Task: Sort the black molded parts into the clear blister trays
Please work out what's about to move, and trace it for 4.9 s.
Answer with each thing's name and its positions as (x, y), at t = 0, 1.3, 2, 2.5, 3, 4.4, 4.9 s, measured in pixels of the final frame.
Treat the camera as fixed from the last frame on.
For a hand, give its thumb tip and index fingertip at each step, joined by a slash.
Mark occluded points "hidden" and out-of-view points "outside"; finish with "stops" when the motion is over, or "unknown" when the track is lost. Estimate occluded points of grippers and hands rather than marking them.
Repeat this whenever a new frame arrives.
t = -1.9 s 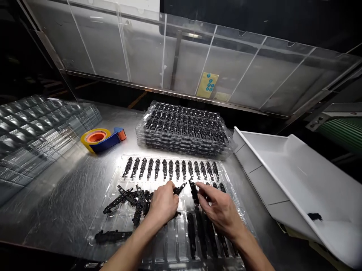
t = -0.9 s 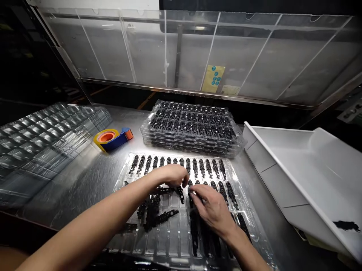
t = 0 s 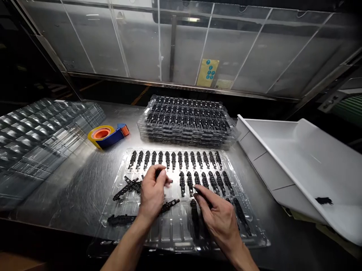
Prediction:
black molded part: (159, 174) hidden (196, 219) (180, 216) (181, 210) (175, 208) (175, 208)
black molded part: (169, 205) (150, 206) (177, 206) (175, 206) (173, 207) (169, 211) (178, 190)
left hand: (169, 174)/(170, 173) (155, 202)/(159, 189) (169, 217)/(174, 208) (172, 209)/(181, 197) (167, 209)/(166, 212) (166, 198)/(169, 189) (165, 193)/(166, 180)
right hand: (197, 196)/(193, 187) (191, 217)/(189, 217) (203, 217)/(204, 215) (185, 231)/(182, 226) (188, 216)/(186, 217) (176, 229)/(172, 226) (188, 185)/(188, 180)

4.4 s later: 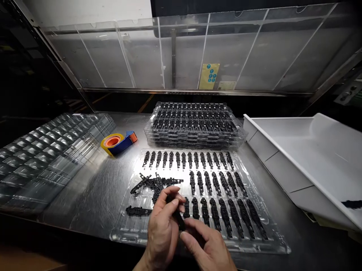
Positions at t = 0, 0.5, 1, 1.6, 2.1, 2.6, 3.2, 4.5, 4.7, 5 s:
black molded part: (176, 213) (185, 192) (176, 174) (172, 188) (167, 213) stops
black molded part: hidden hidden hidden (151, 189) (162, 199) (161, 201) (158, 211) hidden hidden hidden
black molded part: (139, 212) (139, 212) (139, 212) (139, 212) (139, 212) (139, 212) (148, 201) (139, 206) (141, 212) (146, 213)
left hand: (173, 200)/(176, 192) (173, 196)/(173, 183) (162, 178)/(164, 180) (150, 192)/(153, 191) (157, 210)/(162, 206) (156, 204)/(161, 207) (140, 187)/(141, 188) (131, 198)/(139, 200) (132, 198)/(139, 199) (136, 199)/(138, 202)
right hand: (185, 232)/(181, 229) (195, 188)/(195, 182) (185, 170)/(185, 170) (180, 179)/(180, 180) (172, 198)/(171, 200) (167, 196)/(163, 194) (163, 200)/(160, 197) (153, 201)/(152, 203) (153, 200)/(150, 202) (157, 204)/(153, 205)

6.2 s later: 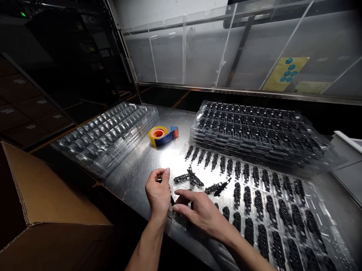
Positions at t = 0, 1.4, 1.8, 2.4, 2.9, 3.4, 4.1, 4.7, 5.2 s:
black molded part: (171, 199) (167, 200) (180, 198) stops
black molded part: hidden hidden (166, 210) (168, 185) (174, 189) (174, 189) (175, 194) stops
black molded part: (182, 178) (182, 178) (182, 178) (182, 178) (182, 178) (188, 168) (182, 168) (185, 167) (188, 166)
black molded part: (195, 178) (195, 178) (195, 178) (195, 178) (194, 179) (193, 180) (194, 173) (214, 165) (206, 175)
left hand: (170, 168)/(167, 173) (166, 198)/(164, 196) (166, 200)/(166, 201) (165, 197)/(171, 188) (170, 200)/(170, 198) (172, 184)/(174, 180) (181, 165)/(183, 163) (195, 175)/(198, 174) (186, 170)/(186, 170)
right hand: (177, 205)/(173, 198) (175, 198)/(172, 197) (164, 226)/(169, 229) (189, 203)/(184, 201) (192, 176)/(188, 174) (193, 171)/(195, 170) (193, 172)/(199, 175) (215, 159)/(211, 161) (215, 170)/(207, 173)

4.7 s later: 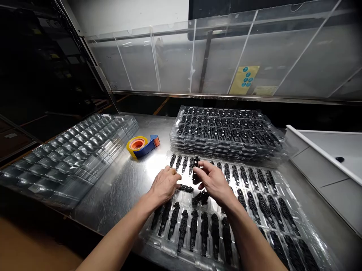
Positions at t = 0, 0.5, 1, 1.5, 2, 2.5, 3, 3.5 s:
black molded part: (196, 172) (191, 184) (183, 195) (182, 188) hidden hidden hidden hidden
black molded part: (197, 199) (197, 199) (198, 198) (198, 197) (199, 196) (186, 181) (189, 190) (187, 190)
black molded part: (204, 198) (204, 198) (205, 196) (206, 195) (206, 193) (209, 183) (197, 183) (195, 183)
left hand: (179, 185)/(182, 182) (169, 181)/(169, 181) (171, 181)/(173, 178) (171, 178)/(175, 179) (193, 193)/(193, 189) (177, 183)/(180, 185) (189, 181)/(188, 184) (189, 185)/(186, 188)
right hand: (195, 166)/(192, 168) (197, 177)/(190, 182) (181, 186)/(181, 185) (180, 183)/(182, 181) (205, 186)/(200, 183) (212, 186)/(209, 185) (203, 191)/(197, 193) (195, 194)/(194, 197)

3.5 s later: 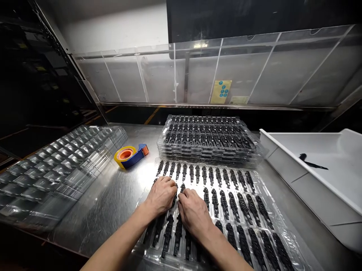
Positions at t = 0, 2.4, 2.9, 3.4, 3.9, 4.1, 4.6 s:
black molded part: (182, 190) hidden hidden (180, 197) stops
black molded part: hidden (338, 175) outside (247, 197) (187, 195) (187, 195) (186, 199)
black molded part: hidden (319, 178) (294, 196) (252, 228) (200, 194) (196, 198) (194, 201)
right hand: (182, 201)/(181, 204) (326, 181)/(334, 183) outside (250, 241)/(246, 252) (200, 197)/(197, 182) (198, 197)/(194, 188) (198, 206)/(193, 199)

